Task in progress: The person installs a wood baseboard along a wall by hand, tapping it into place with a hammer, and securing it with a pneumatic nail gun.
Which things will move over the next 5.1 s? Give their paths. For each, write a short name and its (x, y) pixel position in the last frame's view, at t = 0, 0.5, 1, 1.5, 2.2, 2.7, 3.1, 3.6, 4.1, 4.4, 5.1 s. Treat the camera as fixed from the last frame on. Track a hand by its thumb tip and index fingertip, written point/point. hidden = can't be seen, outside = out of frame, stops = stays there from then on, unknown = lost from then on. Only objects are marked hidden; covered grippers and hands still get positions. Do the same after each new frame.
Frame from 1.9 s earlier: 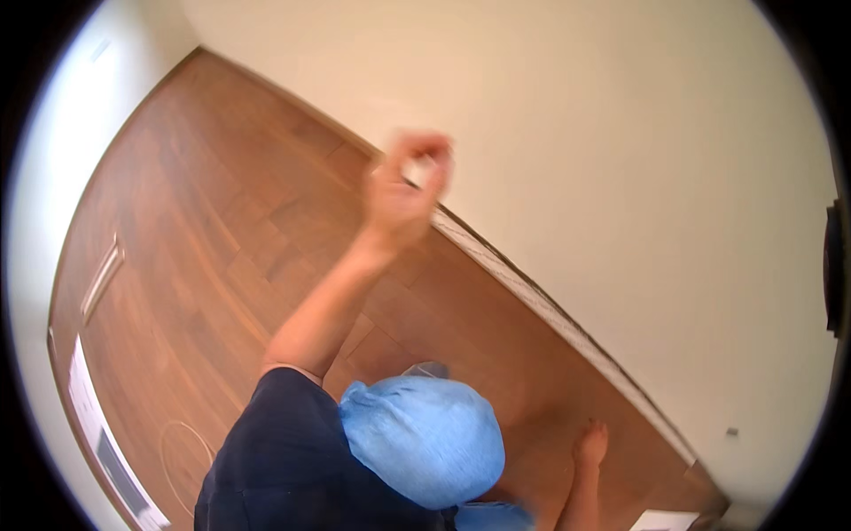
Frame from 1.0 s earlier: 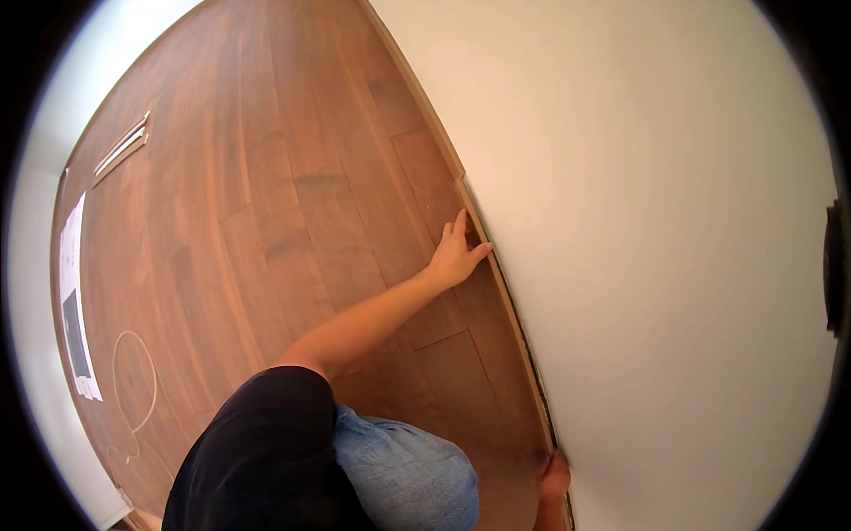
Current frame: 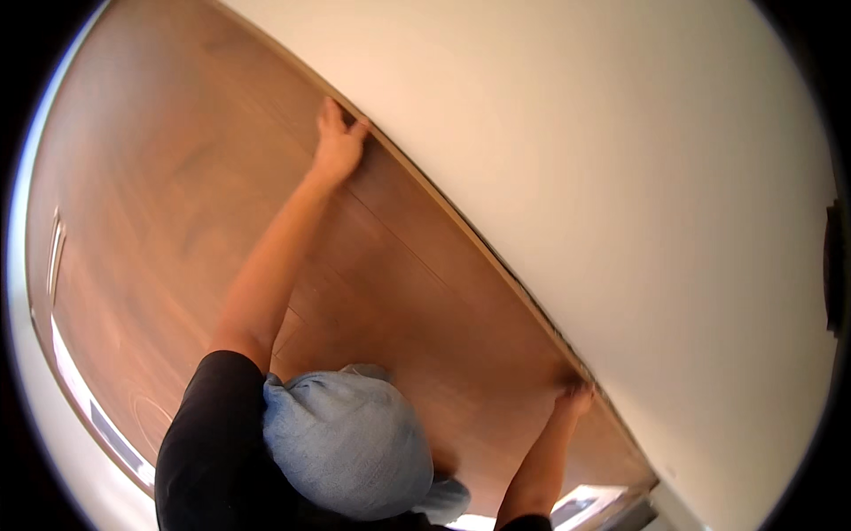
long wooden baseboard: (512, 283) (507, 269) (553, 275) (553, 275) (553, 275) (553, 275) (553, 275) (553, 275) (553, 275) (555, 343) (570, 342)
left hand: (366, 120)/(328, 100) (364, 108)/(340, 90) (360, 144)/(349, 125) (364, 254)/(367, 234) (450, 387)/(462, 355) (575, 474)/(583, 463) (606, 477)/(615, 468) (527, 436)/(526, 424) (488, 352)/(485, 341) (494, 348)/(488, 341) (541, 384)/(552, 381)
right hand: (592, 382)/(589, 380) (595, 372)/(597, 372) (555, 368)/(556, 362) (486, 494)/(494, 490) (375, 496)/(389, 502) (370, 493)/(383, 497) (370, 495)/(382, 497) (390, 515)/(395, 513) (602, 440)/(602, 437) (602, 400)/(604, 405) (600, 395)/(604, 406)

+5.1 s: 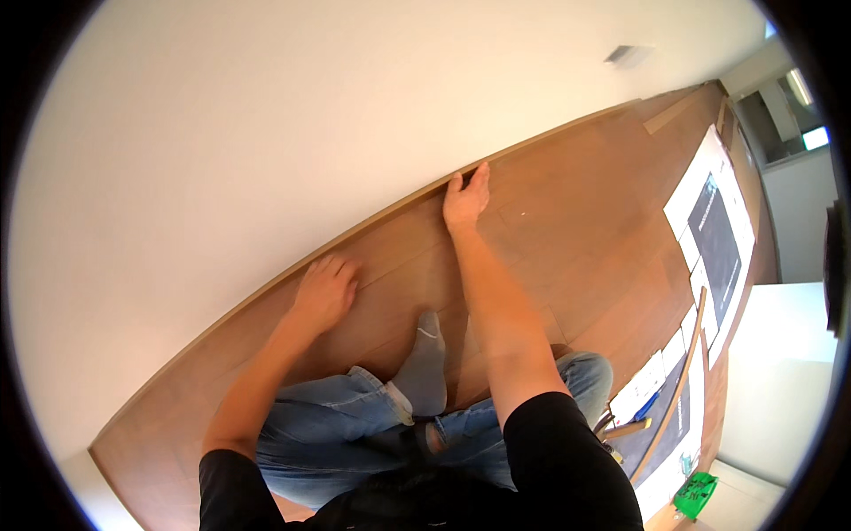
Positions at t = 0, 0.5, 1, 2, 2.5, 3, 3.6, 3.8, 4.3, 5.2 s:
long wooden baseboard: (406, 202) (424, 176) (415, 173) (404, 124) (425, 169) (414, 186) (414, 193) (422, 188) (386, 160) (384, 179)
claw hammer with wooden handle: (622, 430) (622, 430) (622, 430) (622, 430) (619, 431) (638, 220) (515, 117) (523, 122) (618, 353) (630, 412)
yellow pneumatic nail gun with air hose: (610, 453) (610, 453) (610, 453) (610, 453) (610, 453) (610, 453) (610, 453) (610, 453) (610, 453) (584, 470)
left hand: (350, 287)/(355, 270) (428, 222)/(432, 199) (417, 223)/(421, 205) (454, 186)/(455, 171) (472, 187)/(469, 173) (459, 193)/(452, 187) (460, 193)/(456, 186) (468, 191)/(467, 177) (432, 196)/(430, 199) (441, 192)/(437, 188)
right hand: (456, 174)/(487, 163) (448, 179)/(479, 166) (526, 133)/(541, 137) (573, 252)/(575, 234) (602, 443)/(604, 433) (644, 204)/(651, 214) (515, 87)/(516, 99) (532, 96)/(529, 95) (615, 330)/(631, 331) (593, 478)/(573, 470)

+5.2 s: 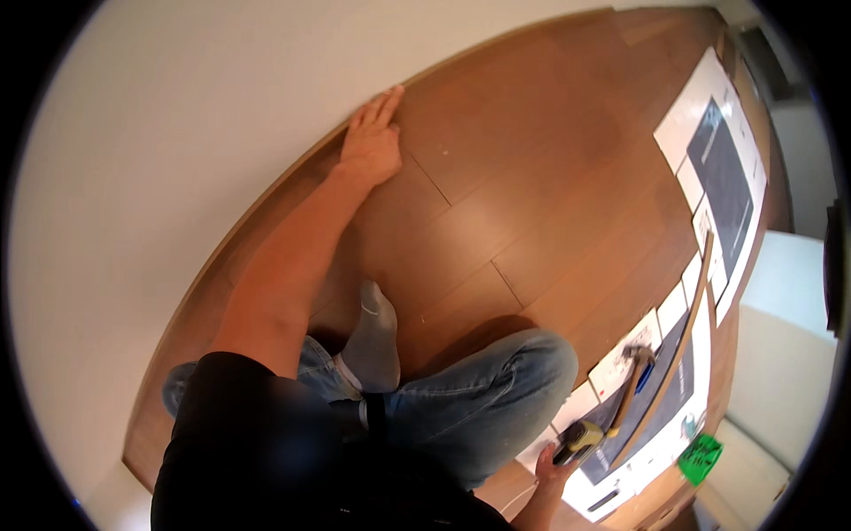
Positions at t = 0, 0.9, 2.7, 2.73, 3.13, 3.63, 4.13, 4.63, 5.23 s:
long wooden baseboard: (348, 123) (350, 129) (343, 141) (343, 141) (346, 136) (344, 140) (337, 142) (220, 245) (237, 248)
yellow pneumatic nail gun with air hose: (574, 445) (648, 303) (460, 106) (459, 106) (466, 109) (463, 105) (466, 104) (484, 197) (335, 278)
left hand: (392, 134)/(391, 130) (398, 135)/(399, 134) (403, 142)/(401, 134) (403, 141)/(401, 135) (404, 138)/(399, 133) (402, 139)/(401, 129) (403, 137)/(403, 125) (318, 248)/(322, 241) (224, 289)/(226, 286)
right hand: (584, 454)/(563, 442) (653, 303)/(676, 296) (467, 132)/(467, 107) (467, 132)/(467, 107) (467, 133)/(468, 106) (468, 130)/(466, 107) (468, 126)/(471, 102) (489, 195)/(495, 171) (361, 271)/(377, 223)

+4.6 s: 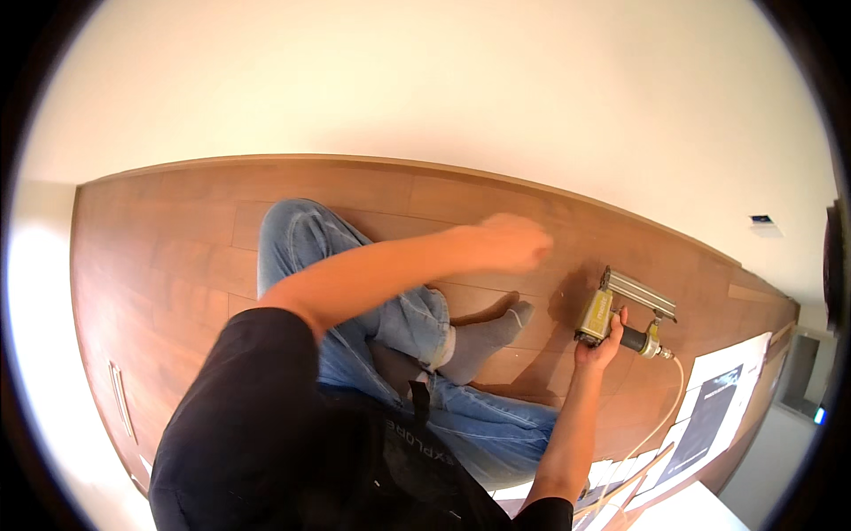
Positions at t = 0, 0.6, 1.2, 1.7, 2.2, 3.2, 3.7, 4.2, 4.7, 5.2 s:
long wooden baseboard: (459, 171) (438, 178) (439, 179) (460, 176) (469, 176) (428, 166) (462, 153) (392, 149) (392, 149) (428, 157)
claw hammer with wooden handle: (560, 497) (560, 497) (560, 497) (560, 497) (560, 497) (560, 497) (560, 497) (556, 499) (588, 501) (646, 487)
yellow pneumatic nail gun with air hose: (625, 319) (563, 292) (427, 228) (507, 253) (509, 255) (485, 248) (510, 241) stops
left hand: (532, 256)/(532, 253) (390, 189)/(389, 187) (392, 191)/(388, 194) (379, 176)/(376, 180) (381, 171)/(376, 174) (416, 180)/(413, 175) (382, 151)/(375, 153) (244, 132)/(246, 134) (167, 172)/(167, 178) (369, 170)/(371, 166)
right hand: (616, 318)/(622, 307) (547, 296)/(574, 280) (414, 239)/(424, 217) (483, 259)/(498, 244) (494, 251)/(501, 239) (507, 264)/(499, 267) (607, 461)/(610, 456) (563, 485)/(568, 485) (611, 488)/(616, 491) (667, 465)/(666, 463)

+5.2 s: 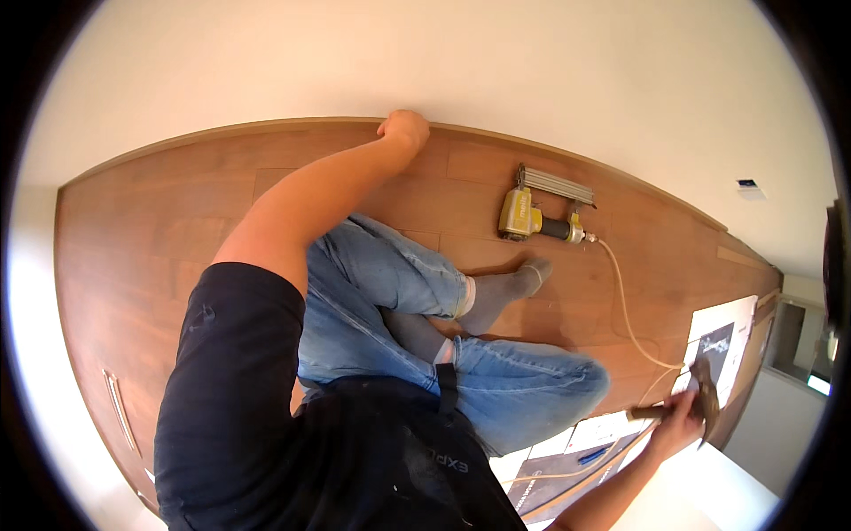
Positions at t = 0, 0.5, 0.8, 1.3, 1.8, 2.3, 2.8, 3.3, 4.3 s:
long wooden baseboard: (459, 130) (445, 140) (437, 145) (512, 152) (466, 141) (442, 138) (450, 138) (463, 144) (446, 149)
claw hammer with wooden handle: (678, 410) (492, 115) (459, 122) (443, 119) (590, 294) (589, 293) (595, 307) stops
yellow pneumatic nail gun with air hose: (543, 212) (543, 212) (543, 212) (543, 212) (543, 212) (543, 212) (544, 216) (512, 204) (433, 191)
left hand: (405, 140)/(404, 137) (419, 147)/(418, 147) (421, 151)/(420, 150) (410, 146)/(408, 147) (405, 144)/(401, 148) (408, 145)/(407, 146) (412, 143)/(410, 146) (421, 148)/(418, 149) (408, 155)/(401, 147)
right hand: (689, 393)/(687, 393) (477, 103)/(489, 103) (434, 98)/(450, 100) (431, 105)/(451, 105) (581, 290)/(597, 277) (583, 289)/(596, 277) (562, 224)/(543, 251) (503, 208)/(508, 204) (421, 200)/(429, 176)

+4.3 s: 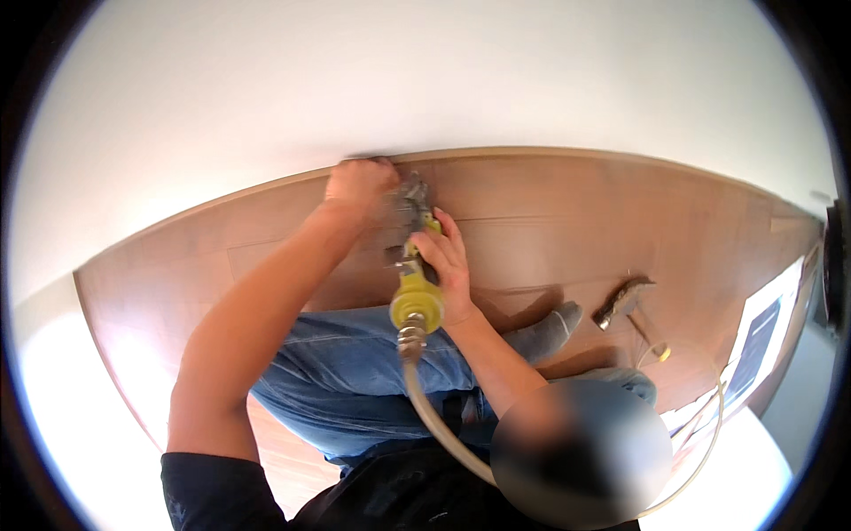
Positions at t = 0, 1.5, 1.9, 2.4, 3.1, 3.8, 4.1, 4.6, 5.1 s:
long wooden baseboard: (439, 154) (456, 130) (513, 86) (688, 161) stops
yellow pneumatic nail gun with air hose: (416, 259) (421, 259) (646, 486) outside (577, 472) (519, 415) (511, 426) (537, 433) (569, 472)
strip of metal nails: hidden hidden hidden hidden hidden hidden (557, 519) (489, 510) (489, 507)
left hand: (383, 192)/(373, 182) (381, 167)/(378, 164) (359, 125)/(353, 122) outside (530, 502)/(537, 487) (518, 444)/(542, 428) (518, 470)/(540, 451) (532, 482)/(549, 464) (541, 490)/(551, 470)
right hand: (407, 262)/(409, 234) (432, 288)/(447, 251) (622, 465)/(655, 470) (581, 519)/(597, 518) (571, 494)/(580, 488) (555, 518)/(556, 524) (549, 519)/(547, 519) (512, 517)/(508, 518) (490, 505)/(492, 506)

